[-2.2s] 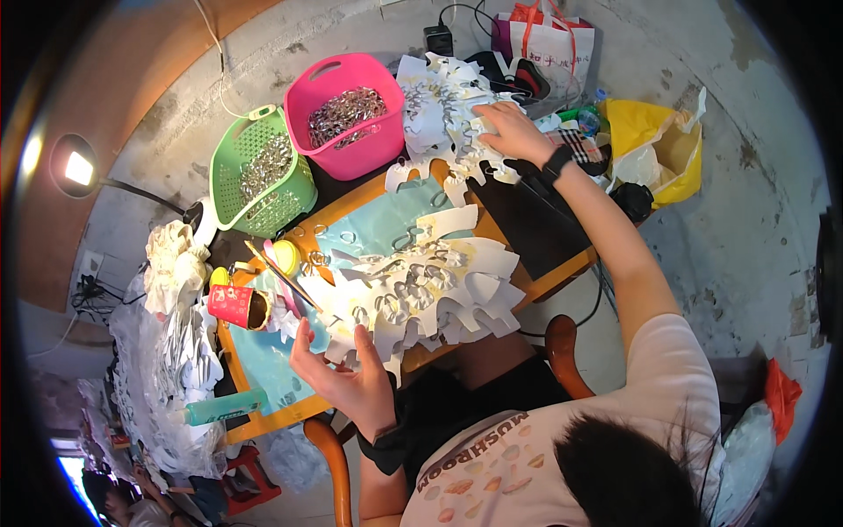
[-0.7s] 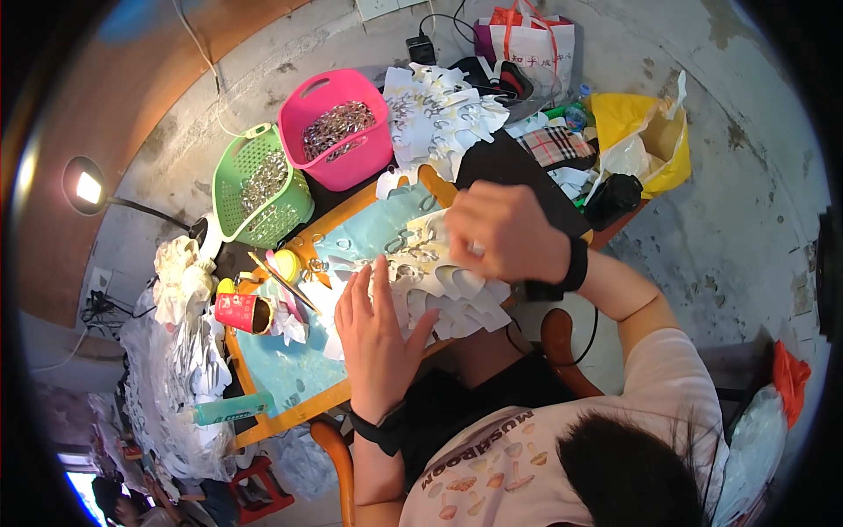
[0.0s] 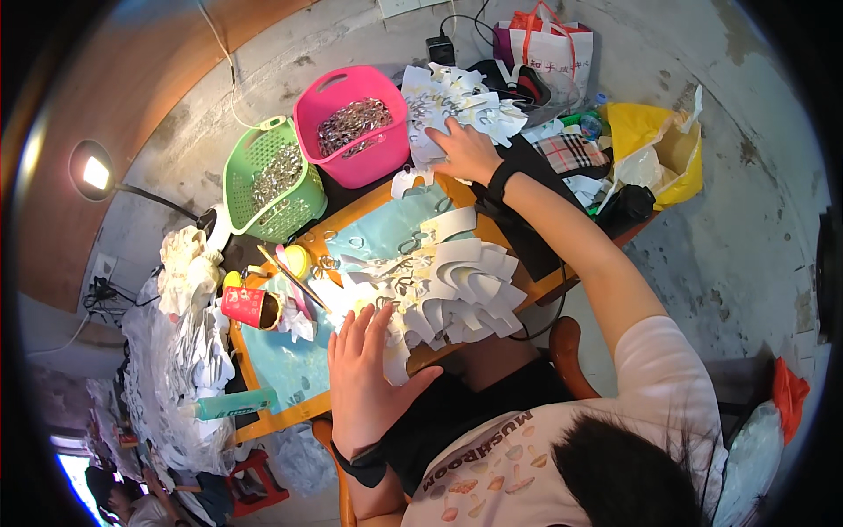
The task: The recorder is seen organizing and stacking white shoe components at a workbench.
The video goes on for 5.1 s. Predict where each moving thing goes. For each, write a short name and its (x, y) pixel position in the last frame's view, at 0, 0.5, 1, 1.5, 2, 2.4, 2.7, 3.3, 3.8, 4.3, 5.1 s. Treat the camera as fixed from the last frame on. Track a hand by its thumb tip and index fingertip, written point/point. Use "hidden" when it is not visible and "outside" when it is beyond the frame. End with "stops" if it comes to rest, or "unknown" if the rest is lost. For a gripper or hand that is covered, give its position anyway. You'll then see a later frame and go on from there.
white shoe piece with metal rings: hidden (472, 143) (493, 186) (499, 143) (393, 318) (421, 310) (488, 197) hidden hidden hidden hidden
white shoe piece with metal rings: hidden hidden hidden hidden hidden hidden hidden hidden (466, 153) (390, 287) hidden
left hand: (433, 371)/(389, 308) (427, 358)/(395, 307) (436, 268)/(385, 224) (352, 264)/(345, 240) (354, 334)/(316, 310) (384, 322)/(373, 291) (393, 348)/(400, 338) (394, 313)/(377, 284) (399, 343)/(372, 303) (421, 334)/(407, 296) (423, 350)/(410, 314)
right hand: (440, 162)/(437, 136) (487, 134)/(489, 129) (479, 163)/(456, 157) (530, 114)/(510, 108) (414, 258)/(405, 247) (416, 296)/(398, 291) (530, 155)/(497, 143) (429, 182)/(429, 179) (481, 147)/(482, 138) (434, 196)/(424, 184) (457, 111)/(452, 103)

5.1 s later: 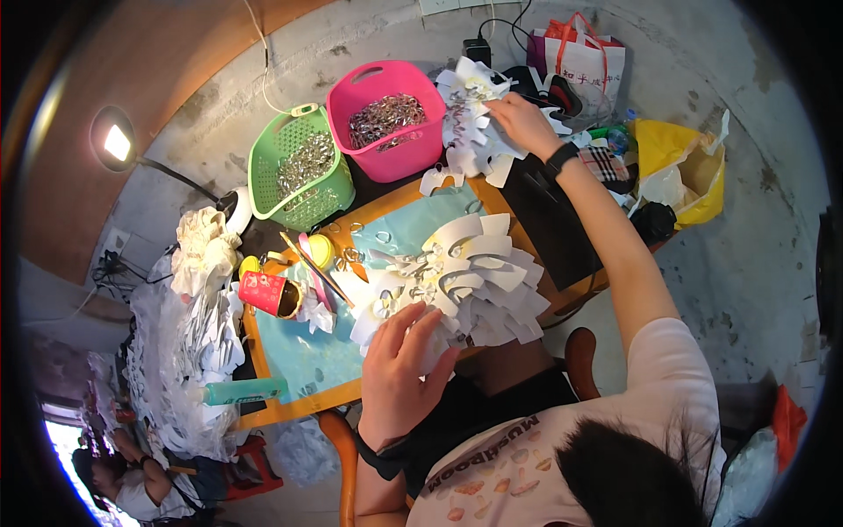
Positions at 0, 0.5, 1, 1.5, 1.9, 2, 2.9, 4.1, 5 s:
bunch of white shoe pieces with metal rings: (474, 112) (520, 186) (514, 195) (511, 178) (529, 160) (529, 161) (498, 213) (428, 303) hidden
left hand: (447, 351)/(438, 314) (457, 356)/(440, 305) (473, 251)/(447, 218) (476, 285)/(463, 251) (492, 236)/(473, 197) (508, 216)/(487, 160) (413, 147)/(406, 116) (400, 314)/(377, 242) (436, 343)/(434, 288)
right hand: (492, 115)/(487, 106) (549, 184)/(541, 176) (552, 190)/(538, 171) (507, 217)/(506, 211) (540, 148)/(540, 156) (544, 142)/(543, 148) (537, 228)/(523, 187) (472, 313)/(439, 281) (498, 144)/(494, 134)

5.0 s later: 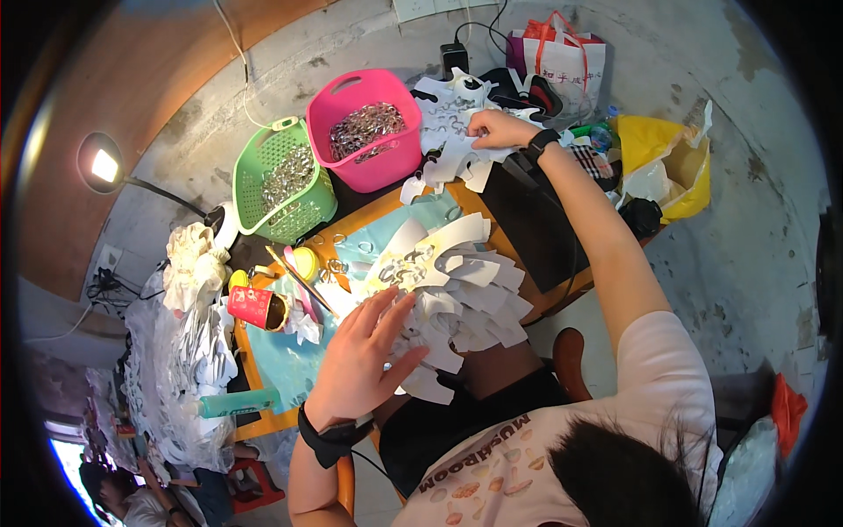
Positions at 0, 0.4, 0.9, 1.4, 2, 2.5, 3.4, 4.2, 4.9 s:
white shoe piece with metal rings: (454, 138) (452, 138) (420, 185) (435, 264) (435, 264) (435, 264) hidden hidden hidden
white shoe piece with metal rings: hidden hidden hidden (514, 135) (510, 127) (509, 134) (427, 279) (432, 284) (432, 284)
white shoe piece with metal rings: hidden hidden hidden hidden hidden hidden hidden (459, 148) (488, 130)
left hand: (418, 351)/(412, 298) (413, 342)/(405, 292) (395, 200)/(395, 168) (387, 315)/(372, 269) (412, 308)/(392, 266) (407, 317)/(390, 278) (363, 300)/(368, 271) (381, 326)/(364, 294) (380, 317)/(363, 289)
right hand: (477, 149)/(474, 139) (474, 138)/(470, 129) (449, 155)/(392, 117) (527, 133)/(520, 120) (527, 109)/(522, 95) (530, 148)/(530, 129) (446, 169)/(448, 169) (477, 149)/(475, 143) (507, 139)/(514, 122)

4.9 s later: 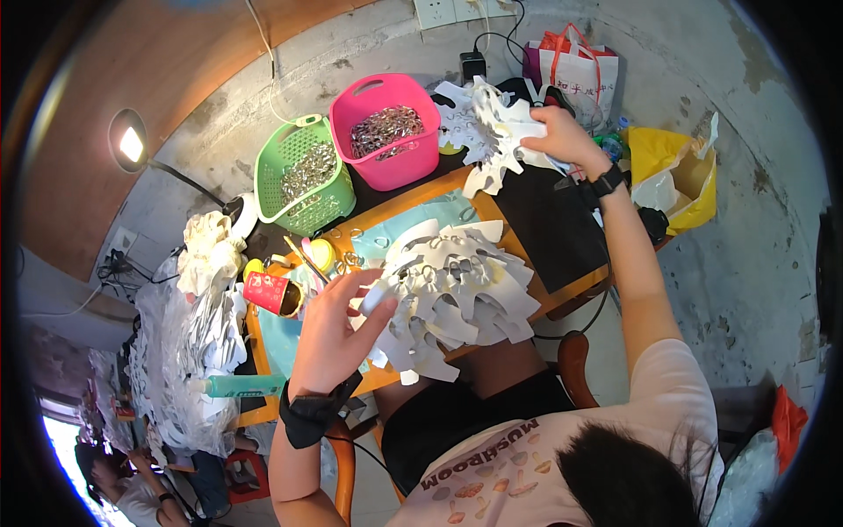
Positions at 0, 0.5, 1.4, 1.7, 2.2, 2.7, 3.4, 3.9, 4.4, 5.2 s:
white shoe piece with metal rings: (503, 134) (438, 130) (485, 196) (472, 147) (454, 171) (412, 279) (433, 271) hidden hidden hidden
left hand: (395, 303)/(379, 276) (421, 243)/(376, 168) (380, 294)/(393, 281) (396, 287)/(395, 276) (357, 247)/(360, 250) (387, 320)/(361, 261) (382, 311)/(381, 297) (380, 315)/(382, 301) (383, 309)/(384, 294) (388, 308)/(386, 292)
right hand: (521, 143)/(528, 128) (500, 184)/(484, 156) (486, 195)/(468, 194) (492, 170)/(480, 186) (489, 191)/(474, 197) (473, 251)/(416, 235) (515, 149)/(516, 128) (507, 146)/(508, 123) (512, 140)/(512, 129) (474, 144)/(468, 145)

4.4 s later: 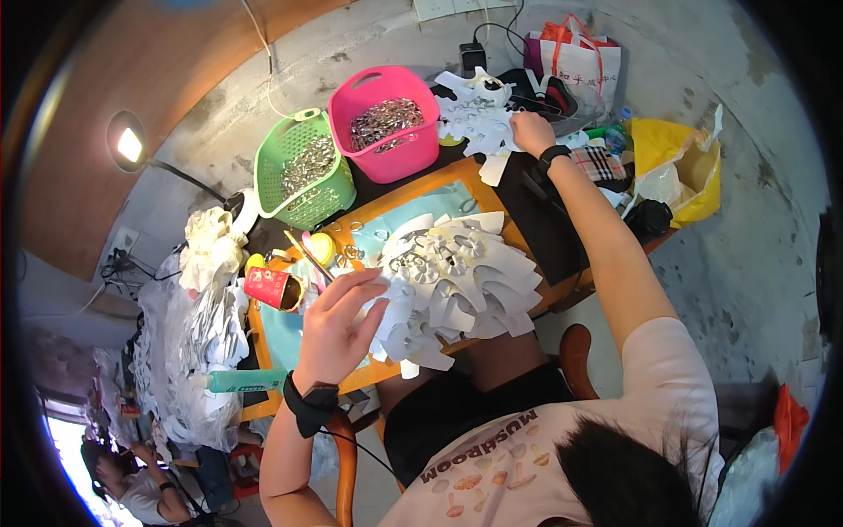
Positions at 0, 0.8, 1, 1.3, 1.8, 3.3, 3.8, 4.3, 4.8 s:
white shoe piece with metal rings: hidden hidden (478, 148) (480, 162) (463, 137) (395, 310) (396, 309) hidden hidden
white shoe piece with metal rings: hidden hidden hidden hidden hidden (467, 92) (461, 94) (443, 119) (430, 256)
left hand: (381, 304)/(382, 289) (386, 303)/(383, 286) (385, 306)/(381, 294) (385, 307)/(381, 298) (378, 301)/(379, 288) (375, 308)/(384, 294) (377, 307)/(383, 293) (400, 264)/(332, 175) (416, 315)/(403, 226)
right hand: (512, 132)/(512, 121) (472, 136)/(466, 138) (477, 160)/(473, 132) (484, 181)/(482, 161) (484, 153)/(468, 134) (485, 108)/(494, 93) (484, 108)/(488, 96) (469, 109)/(476, 103) (520, 116)/(531, 112)

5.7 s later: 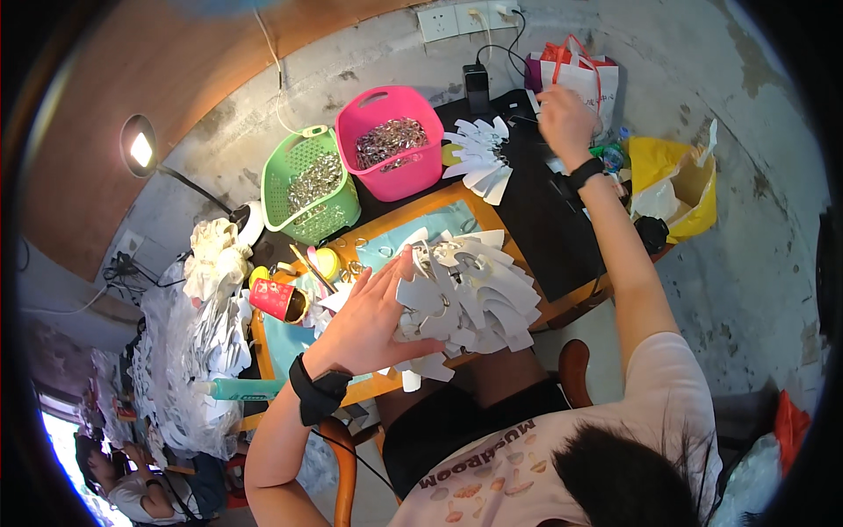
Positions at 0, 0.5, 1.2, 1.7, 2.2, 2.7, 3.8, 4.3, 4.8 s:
white shoe piece with metal rings: hidden (496, 106) (429, 325) (431, 324) hidden hidden hidden hidden hidden
white shoe piece with metal rings: (474, 148) (474, 148) (480, 148) (500, 69) (434, 311) (428, 312) hidden hidden hidden
white shoe piece with metal rings: hidden hidden hidden (484, 159) (480, 155) (516, 88) (394, 302) (372, 362) (372, 452)
left hand: (437, 349)/(409, 249) (441, 345)/(414, 245) (430, 351)/(448, 298) (420, 349)/(429, 273) (409, 348)/(423, 288) (422, 394)/(383, 266) (350, 310)/(294, 274) (348, 358)/(238, 341) (338, 444)/(263, 443)
right hand: (544, 108)/(540, 105) (503, 112)/(508, 107) (494, 167)/(478, 158) (520, 79)/(513, 79) (503, 181)/(474, 169) (529, 84)/(524, 89) (454, 293)/(455, 269) (461, 340)/(463, 318) (428, 433)/(414, 401)

